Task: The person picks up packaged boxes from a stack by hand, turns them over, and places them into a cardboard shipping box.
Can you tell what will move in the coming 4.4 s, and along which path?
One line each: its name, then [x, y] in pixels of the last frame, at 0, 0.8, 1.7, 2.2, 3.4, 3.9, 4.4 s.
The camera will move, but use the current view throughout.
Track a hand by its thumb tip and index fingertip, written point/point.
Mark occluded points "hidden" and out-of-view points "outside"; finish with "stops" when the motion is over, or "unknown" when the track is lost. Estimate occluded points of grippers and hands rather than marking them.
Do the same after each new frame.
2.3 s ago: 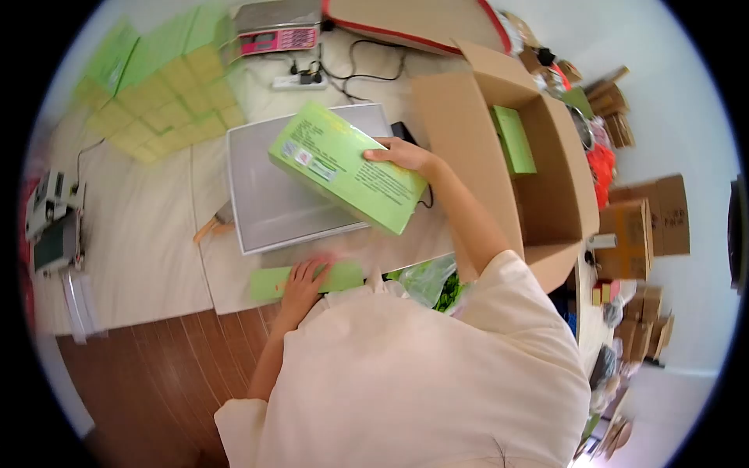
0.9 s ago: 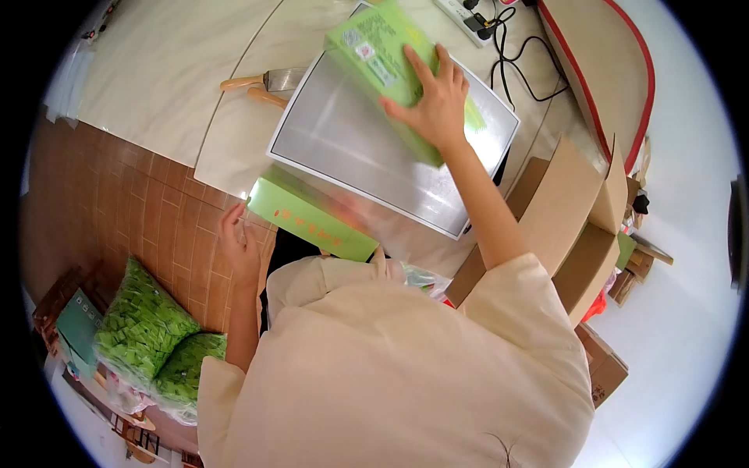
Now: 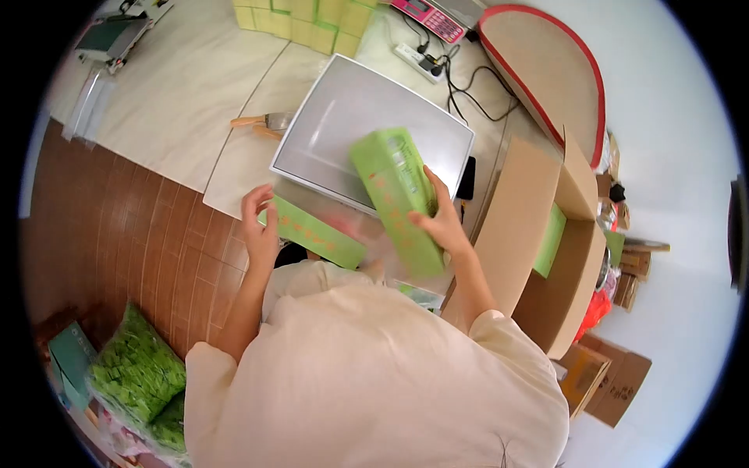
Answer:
green tea box: [400, 201] [379, 168] [379, 172] [438, 219] [382, 196] [362, 149] [376, 120]
left hand: [273, 204]/[269, 189] [363, 181]/[335, 155] [371, 193]/[338, 165] [397, 186]/[410, 175] [368, 169]/[358, 153] [336, 127]/[314, 112] [358, 129]/[314, 120]
right hand: [406, 219]/[425, 168] [364, 225]/[419, 172] [373, 225]/[408, 169] [465, 259]/[430, 231] [433, 193]/[397, 187] [468, 162]/[451, 151] [391, 186]/[437, 128]

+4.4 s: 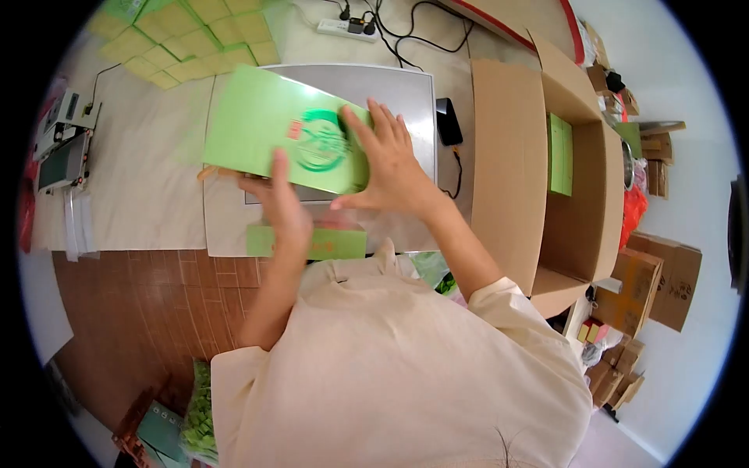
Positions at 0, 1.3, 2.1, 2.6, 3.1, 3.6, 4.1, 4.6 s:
green tea box: [293, 131] [301, 96] [395, 200] [437, 200] [557, 204] [579, 183] [566, 164] [571, 161]
left hand: [278, 151]/[245, 157] [234, 257]/[229, 248] [251, 200]/[252, 185] [426, 200]/[396, 153] [569, 200]/[544, 149] [543, 226]/[548, 197] [497, 170]/[497, 158] [451, 174]/[452, 164]
right hand: [339, 188]/[356, 106] [300, 113]/[284, 74] [418, 195]/[400, 175] [478, 193]/[446, 185] [582, 233]/[552, 217] [600, 214]/[583, 203] [597, 199]/[580, 187] [580, 180]/[588, 181]

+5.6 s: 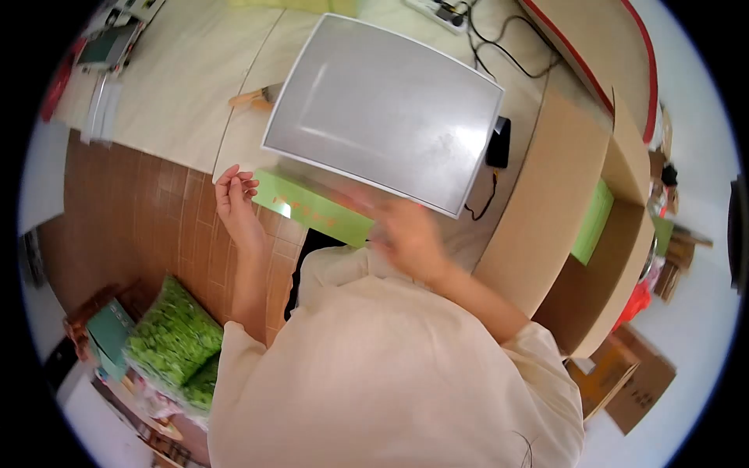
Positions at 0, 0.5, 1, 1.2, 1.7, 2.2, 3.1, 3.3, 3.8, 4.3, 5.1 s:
green tea box: [314, 208] [297, 206] [390, 139] [390, 138] [378, 113] [362, 63] [389, 201] [381, 190] [365, 195] [424, 167] [379, 88]
left hand: [236, 178]/[240, 166] [199, 227]/[201, 218] [216, 198]/[221, 189] [218, 196]/[222, 189] [235, 186]/[240, 179] [236, 191]/[240, 185] [250, 174]/[254, 161] [311, 189]/[328, 151] [316, 189]/[322, 149] [332, 147]/[328, 115] [249, 170]/[257, 155]
right hand: [377, 234]/[372, 212] [309, 225]/[286, 178] [401, 124]/[403, 94] [393, 150]/[406, 94] [374, 157]/[370, 104] [349, 84]/[350, 38] [400, 221]/[408, 163] [452, 189]/[406, 175] [421, 185]/[383, 173] [405, 200]/[463, 136] [357, 107]/[377, 51]

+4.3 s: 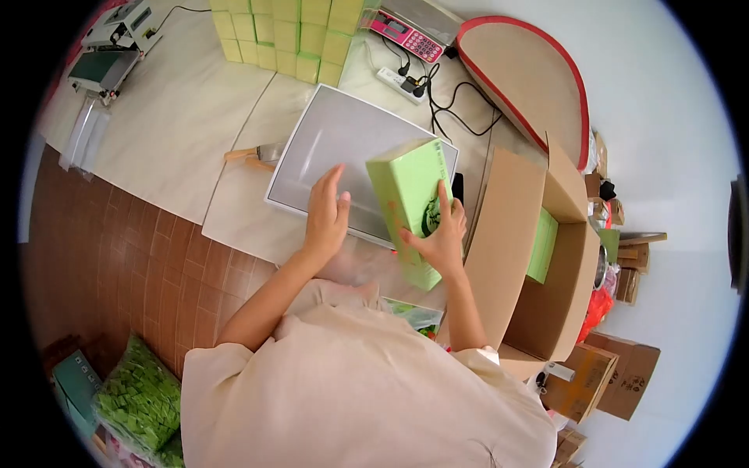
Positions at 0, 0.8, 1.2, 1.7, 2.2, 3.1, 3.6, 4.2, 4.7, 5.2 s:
green tea box: [413, 211] [367, 150] [369, 135] [352, 219] [360, 178] [389, 187] [392, 217] [352, 104] [369, 190] [409, 211]
left hand: [350, 195]/[344, 170] [271, 212]/[276, 200] [272, 207]/[274, 192] [333, 201]/[306, 171] [336, 166]/[298, 154] [306, 184]/[285, 168] [283, 187]/[269, 172] [250, 216]/[237, 203] [264, 217]/[251, 202] [397, 188]/[383, 176]
right hand: [403, 236]/[442, 185] [353, 167]/[370, 120] [377, 129]/[369, 119] [384, 193]/[355, 195] [413, 224]/[431, 204] [372, 214]/[394, 166] [392, 253]/[388, 203] [341, 121]/[355, 82] [370, 214]/[390, 168] [449, 208]/[426, 195]

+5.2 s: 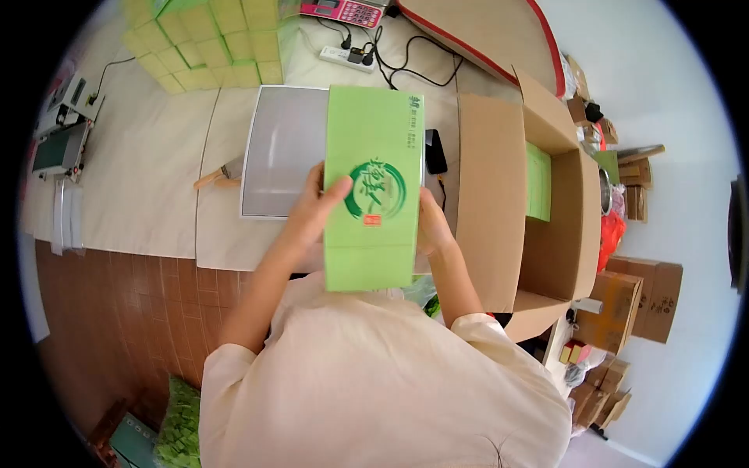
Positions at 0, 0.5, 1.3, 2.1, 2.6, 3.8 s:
green tea box: [373, 190] [340, 203] [376, 233] [355, 195] [397, 210] [512, 171]
left hand: [347, 173]/[338, 161] [336, 157]/[344, 152] [320, 208]/[329, 182] [294, 140]/[293, 123] [386, 190]/[356, 151] [416, 212]/[411, 206]
right hand: [416, 174]/[390, 166] [403, 236]/[421, 171] [374, 271]/[388, 224] [365, 216]/[391, 180] [432, 223]/[403, 212] [501, 170]/[515, 161]

